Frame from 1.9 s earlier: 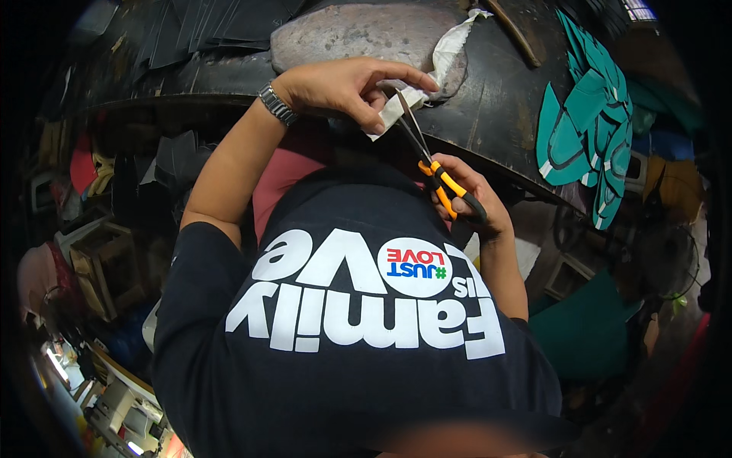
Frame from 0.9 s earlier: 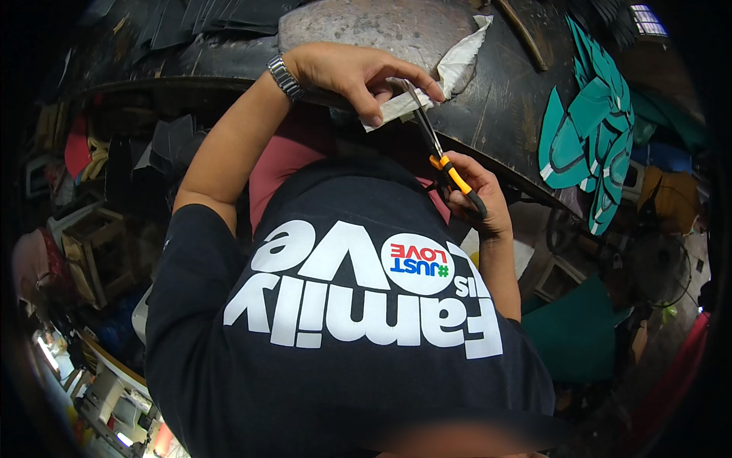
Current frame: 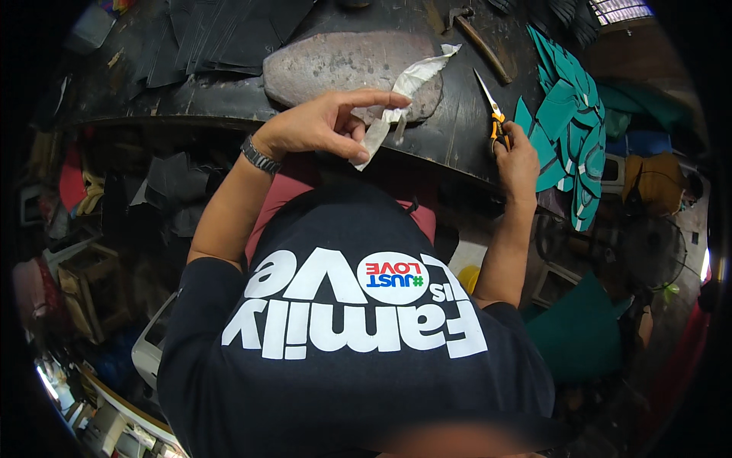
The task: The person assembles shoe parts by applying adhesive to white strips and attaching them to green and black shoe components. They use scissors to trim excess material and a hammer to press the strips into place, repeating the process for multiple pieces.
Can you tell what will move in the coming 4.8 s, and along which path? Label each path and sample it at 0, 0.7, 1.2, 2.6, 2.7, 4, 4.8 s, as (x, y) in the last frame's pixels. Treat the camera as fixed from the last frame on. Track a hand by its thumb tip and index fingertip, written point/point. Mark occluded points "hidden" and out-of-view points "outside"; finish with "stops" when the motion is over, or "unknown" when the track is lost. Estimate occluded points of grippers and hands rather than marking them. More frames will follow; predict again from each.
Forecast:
long white strip: (416, 78) (458, 114) outside outside stops
short white strip: (372, 143) (338, 110) (338, 71) (373, 107) (373, 108) (425, 100) (561, 104)
left hand: (368, 164)/(403, 106) (340, 126)/(355, 75) (344, 88)/(330, 39) (365, 93)/(363, 65) (364, 93)/(362, 65) (400, 122)/(403, 91) (385, 115)/(394, 98)
right hand: (498, 143)/(507, 126) (468, 89)/(462, 69) (411, 4)/outside (372, 104)/(387, 61) (373, 104)/(387, 62) (445, 96)/(461, 72) (570, 101)/(582, 87)

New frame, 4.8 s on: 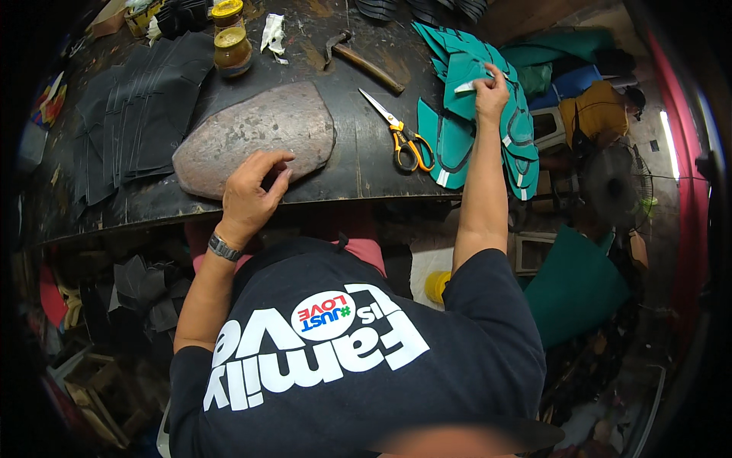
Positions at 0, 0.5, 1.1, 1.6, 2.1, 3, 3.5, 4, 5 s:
short white strip: (465, 87) (357, 192) (301, 212) (297, 176) (301, 159) (289, 156) (304, 145) (294, 134) (287, 135)
green and black shoe upper: (463, 87) (317, 197) (266, 168) (265, 148) (263, 149) (275, 149) (273, 146) (281, 144) (283, 145)
left hand: (288, 173)/(290, 154) (304, 234)/(316, 189) (273, 184)/(278, 167) (259, 144)/(253, 119) (251, 141)/(223, 94) (279, 159)/(270, 152) (280, 159)/(272, 138) (276, 153)/(269, 102) (280, 150)/(268, 101)
right hand: (473, 81)/(481, 61) (360, 168)/(310, 136) (310, 192)/(297, 146) (309, 159)/(311, 118) (312, 147)/(327, 107) (301, 150)/(315, 111) (302, 145)/(317, 110) (303, 130)/(307, 94) (295, 129)/(312, 96)

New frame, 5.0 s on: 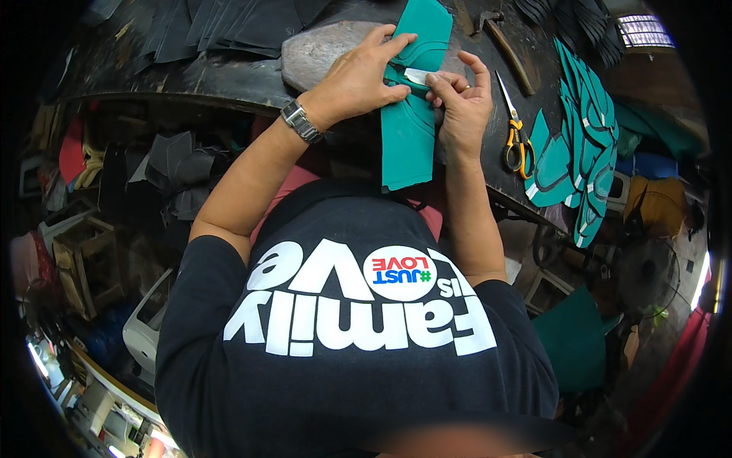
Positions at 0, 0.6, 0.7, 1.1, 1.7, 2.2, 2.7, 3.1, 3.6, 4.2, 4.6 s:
wooden-handled hammer: (509, 53) (509, 53) (509, 53) (509, 53) (509, 53) (509, 53) (509, 53) (509, 53) (511, 49) (442, 95) (456, 107)
left hand: (404, 88)/(414, 36) (400, 99)/(412, 65) (400, 102)/(409, 72) (402, 103)/(411, 75) (406, 104)/(414, 77) (402, 102)/(414, 76) (399, 102)/(414, 75) (399, 102)/(415, 74) (390, 93)/(411, 53) (382, 81)/(409, 41) (390, 84)/(418, 44)
right hand: (431, 76)/(457, 54) (421, 79)/(449, 56) (422, 79)/(448, 56) (428, 79)/(449, 54) (441, 77)/(457, 53) (437, 89)/(457, 71) (435, 92)/(452, 82) (435, 92)/(457, 85) (505, 61)/(520, 47) (448, 120)/(452, 90) (463, 132)/(473, 101)

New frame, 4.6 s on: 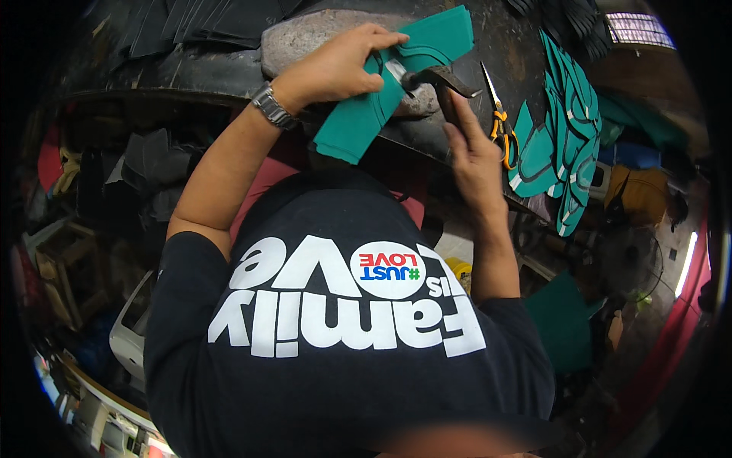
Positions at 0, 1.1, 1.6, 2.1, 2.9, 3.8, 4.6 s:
wooden-handled hammer: (446, 101) (477, 84) (427, 99) (429, 97) (459, 100) (421, 105) (519, 50)
short white strip: (397, 71) (395, 78) (397, 83) (389, 79) (383, 78) (386, 82) (391, 74)
green and black shoe upper: (389, 78) (380, 81) (378, 83) (372, 85) (371, 84) (372, 86) (381, 78)
left hand: (372, 74)/(403, 33) (368, 73)/(390, 35) (369, 77)/(394, 38) (365, 74)/(389, 31) (360, 85)/(375, 34) (358, 79)/(385, 29) (326, 78)/(362, 55)
right hand: (448, 124)/(458, 92) (450, 119)/(466, 80) (428, 119)/(428, 82) (427, 122)/(435, 84) (437, 135)/(460, 94) (427, 135)/(430, 93) (515, 63)/(523, 49)

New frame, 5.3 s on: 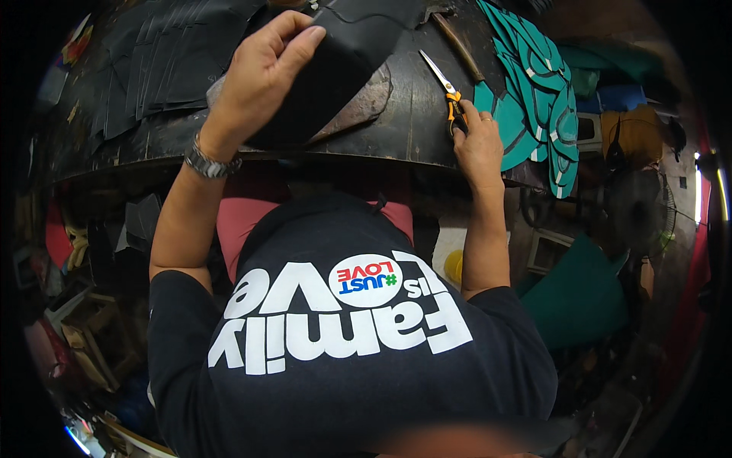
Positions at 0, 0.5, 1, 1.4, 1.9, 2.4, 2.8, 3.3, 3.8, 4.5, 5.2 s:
orange and black scissors: (453, 98) (443, 101) (369, 150) (348, 149) (345, 152) (406, 92) (408, 68) (414, 67) (411, 73) stops
long white strip: hidden hidden hidden hidden hidden outside outside outside outside outside (338, 81)
green and black shoe upper: (337, 57) (311, 94) (306, 85) (298, 89) (299, 94) (193, 100) (208, 27) (232, 22) (225, 38) stops
left hand: (328, 52)/(324, 40) (322, 111)/(318, 91) (308, 90)/(306, 70) (302, 99)/(295, 76) (304, 102)/(295, 78) (200, 103)/(180, 84) (207, 29)/(202, 15) (230, 23)/outside (292, 89)/(290, 72) (298, 82)/(300, 72) (322, 152)/(325, 141)
right hand: (459, 126)/(464, 100) (454, 125)/(455, 99) (375, 184)/(368, 143) (352, 183)/(346, 146) (350, 184)/(342, 150) (399, 124)/(420, 89) (410, 97)/(417, 74) (412, 98)/(422, 74) (417, 99)/(425, 77) outside (361, 76)/(350, 60)

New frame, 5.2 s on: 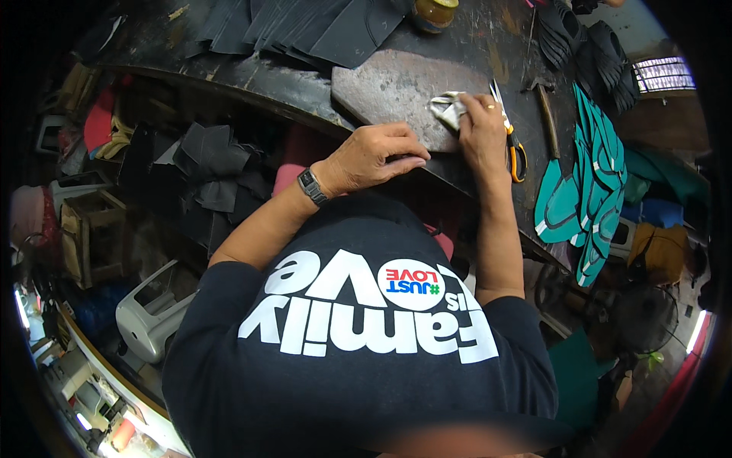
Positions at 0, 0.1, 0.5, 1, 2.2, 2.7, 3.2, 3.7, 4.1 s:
long white strip: (448, 109) (436, 109) (447, 95) (415, 159) (416, 135) (412, 141) stops
left hand: (416, 163)/(423, 155) (413, 146)/(419, 139) (410, 127)/(414, 121) (405, 158)/(420, 135) (345, 77)/(342, 73) outside outside outside outside
right hand: (465, 113)/(462, 96) (444, 124)/(450, 100) (453, 105)/(451, 93) (417, 149)/(410, 140) (440, 138)/(447, 138) (417, 118)/(421, 113) stops

